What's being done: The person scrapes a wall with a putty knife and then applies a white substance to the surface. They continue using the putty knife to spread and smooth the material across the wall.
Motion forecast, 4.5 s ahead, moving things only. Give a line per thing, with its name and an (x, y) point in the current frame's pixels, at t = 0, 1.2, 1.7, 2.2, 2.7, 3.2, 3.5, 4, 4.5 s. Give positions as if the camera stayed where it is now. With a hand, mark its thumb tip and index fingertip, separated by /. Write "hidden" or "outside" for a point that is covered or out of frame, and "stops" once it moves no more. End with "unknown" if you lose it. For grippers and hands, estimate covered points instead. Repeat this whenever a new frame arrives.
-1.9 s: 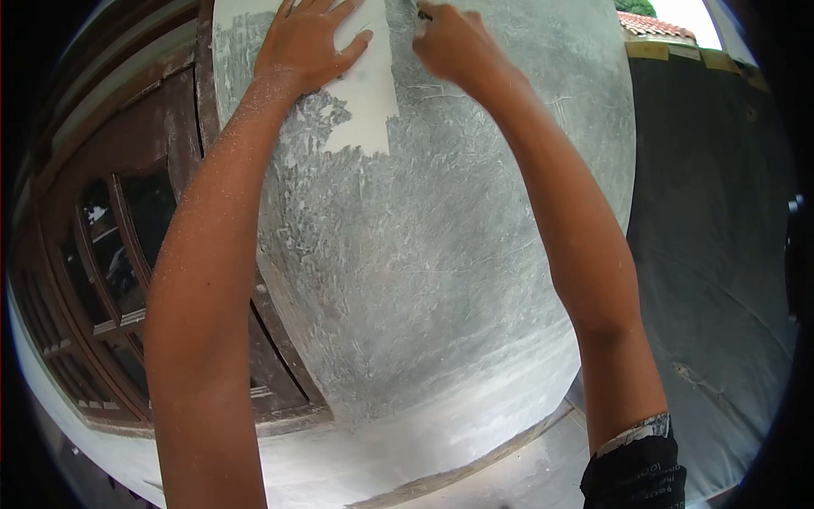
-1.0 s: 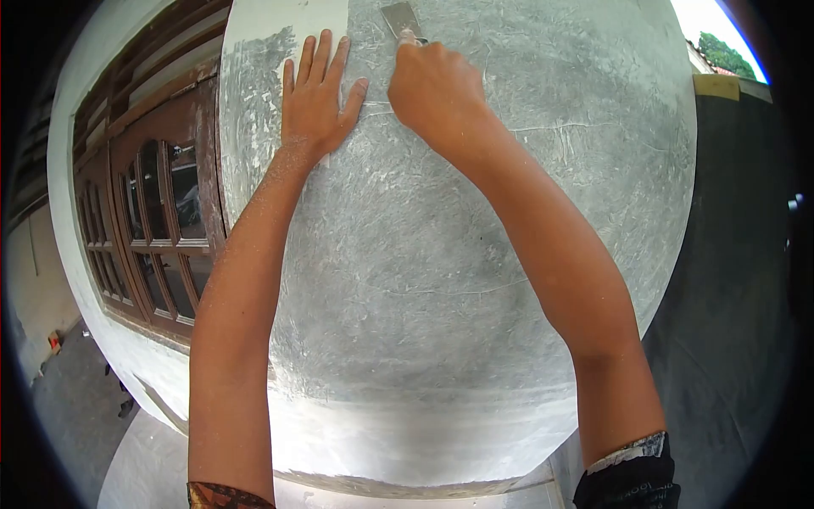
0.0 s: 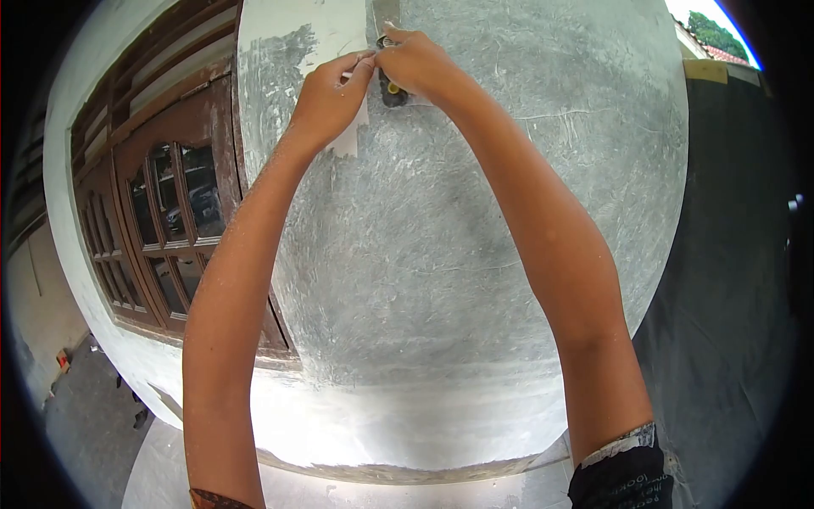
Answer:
metal putty knife with black handle: (388, 41) (403, 13) (395, 16) (400, 9) stops
left hand: (374, 67)/(368, 49) (408, 31)/(382, 23) (389, 32)/(366, 22) (398, 30)/(376, 22) (400, 25)/(378, 16) (392, 34)/(372, 27) (395, 25)/(375, 21) (389, 31)/(372, 25) (396, 34)/(383, 24)
right hand: (373, 58)/(385, 41) (462, 24)/outside (461, 25)/outside (463, 27)/outside stops

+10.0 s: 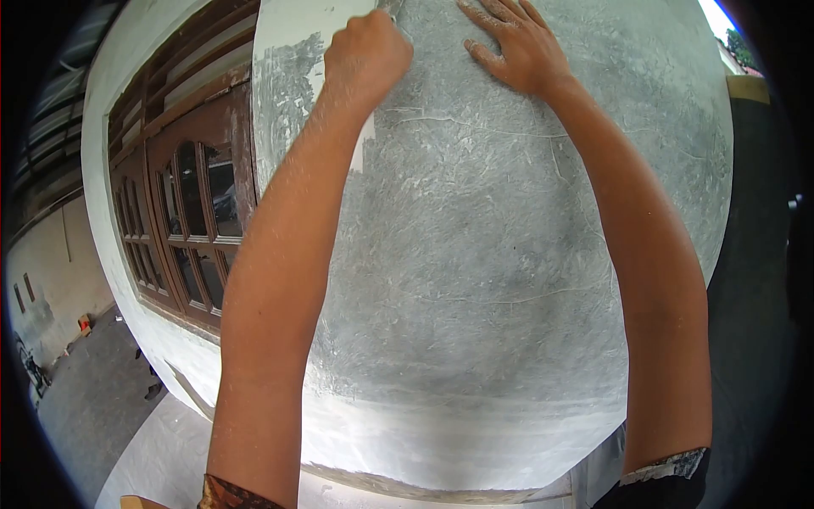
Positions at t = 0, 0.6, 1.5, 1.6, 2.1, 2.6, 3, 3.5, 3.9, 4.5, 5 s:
left hand: (390, 42)/(378, 38) (394, 42)/(380, 36) (387, 43)/(372, 38) (388, 37)/(368, 33) (385, 47)/(372, 40) (385, 35)/(366, 29) (382, 33)/(367, 27) (377, 26)/(359, 23) (383, 22)/(360, 15) (387, 27)/(362, 19) (379, 17)/(362, 11)

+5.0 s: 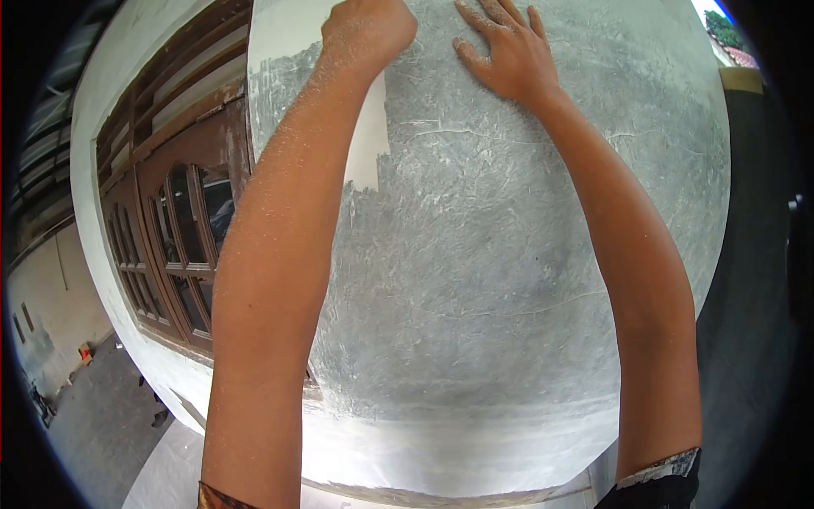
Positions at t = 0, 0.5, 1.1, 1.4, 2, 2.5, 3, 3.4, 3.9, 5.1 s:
left hand: (387, 23)/(367, 17) (388, 25)/(368, 19) (401, 36)/(380, 28) (408, 39)/(390, 30) (403, 19)/(380, 11) (410, 31)/(386, 21) (416, 36)/(399, 24) (406, 37)/(381, 24) (390, 22)/(368, 16) (390, 20)/(375, 19)

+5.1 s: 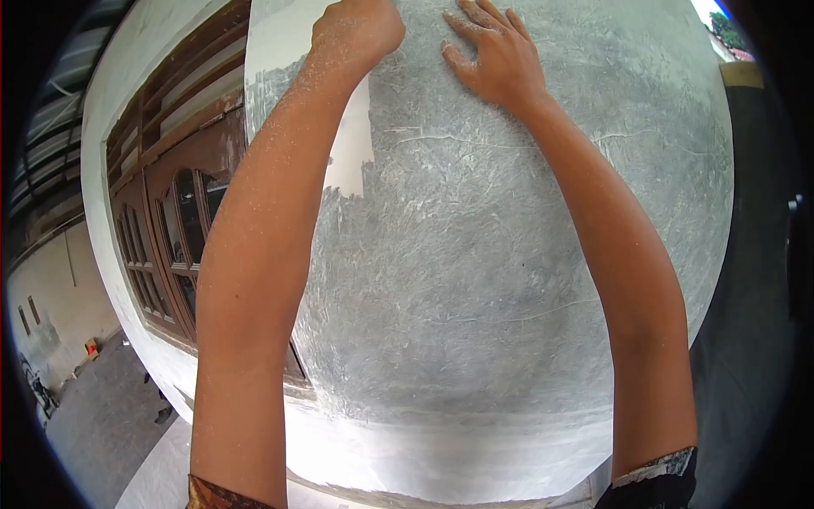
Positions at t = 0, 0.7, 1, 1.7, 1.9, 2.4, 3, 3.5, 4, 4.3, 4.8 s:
metal putty knife with black handle: hidden hidden (396, 9) (401, 21) (392, 3) (378, 28) (376, 46) (371, 21) (371, 52) (369, 163) (365, 236)
left hand: (372, 30)/(360, 30) (383, 26)/(372, 23) (384, 38)/(370, 34) (400, 50)/(390, 43) (394, 33)/(384, 29) (384, 68)/(359, 42) (379, 79)/(356, 55) (380, 54)/(356, 32) (379, 98)/(353, 66) (380, 215)/(352, 177) (373, 284)/(347, 246)
right hand: (451, 49)/(455, 12) (450, 48)/(454, 12) (451, 48)/(455, 12) (451, 48)/(456, 12) (452, 48)/(456, 12) (448, 60)/(443, 23) (448, 77)/(443, 35) (446, 78)/(444, 36) (447, 84)/(444, 42) (446, 106)/(440, 62) (426, 185)/(417, 143)

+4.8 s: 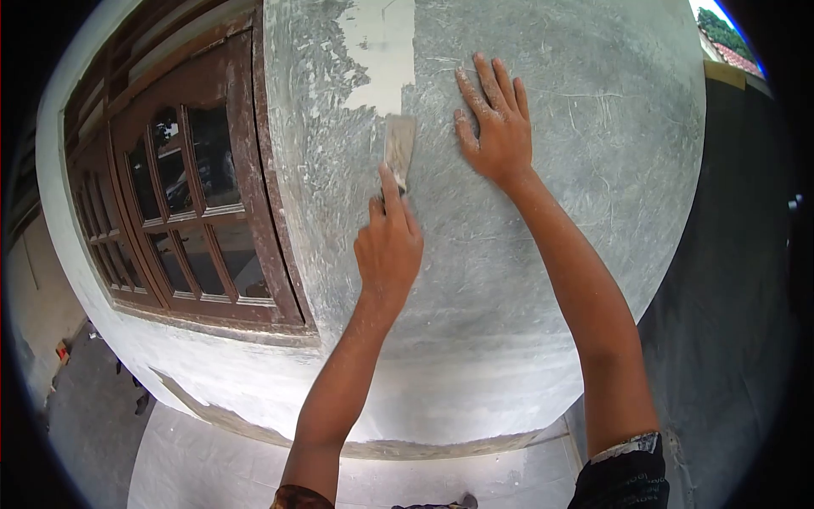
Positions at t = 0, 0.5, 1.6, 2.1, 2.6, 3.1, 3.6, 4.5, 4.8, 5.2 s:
metal putty knife with black handle: (398, 157) (396, 146) (395, 167) (392, 145) (393, 138) (393, 157) (392, 163) (384, 136) (383, 150) (385, 154)
left hand: (404, 205)/(378, 166) (401, 199)/(376, 160) (400, 211)/(376, 175) (398, 198)/(372, 159) (399, 188)/(373, 153) (400, 203)/(373, 168) (399, 205)/(374, 172) (392, 188)/(363, 151) (390, 195)/(363, 161) (391, 197)/(364, 163)

